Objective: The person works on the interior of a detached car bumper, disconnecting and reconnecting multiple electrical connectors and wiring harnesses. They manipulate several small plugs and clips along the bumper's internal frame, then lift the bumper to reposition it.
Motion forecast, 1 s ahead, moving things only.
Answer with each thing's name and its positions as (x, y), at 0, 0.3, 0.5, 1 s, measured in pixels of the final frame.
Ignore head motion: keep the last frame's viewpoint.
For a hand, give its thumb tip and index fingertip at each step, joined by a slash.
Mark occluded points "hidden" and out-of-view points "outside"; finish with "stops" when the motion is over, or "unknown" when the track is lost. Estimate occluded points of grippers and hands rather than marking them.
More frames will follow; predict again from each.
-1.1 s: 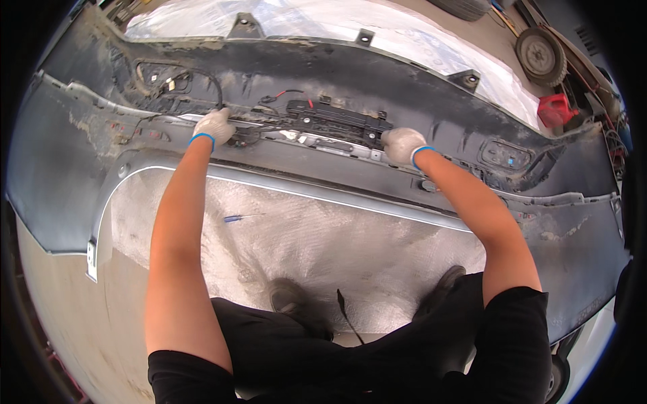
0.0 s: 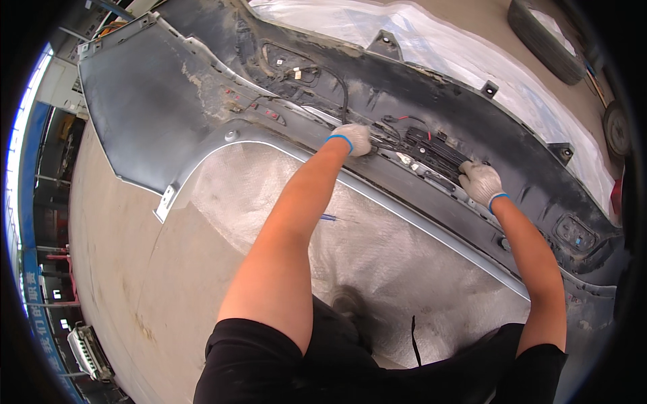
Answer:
left hand: (364, 144)/(362, 143) (383, 137)/(382, 135) (386, 132)/(383, 131) (342, 206)/(344, 202)
right hand: (463, 175)/(466, 171) (468, 173)/(474, 175) (470, 170)/(475, 168) (479, 164)/(485, 160)

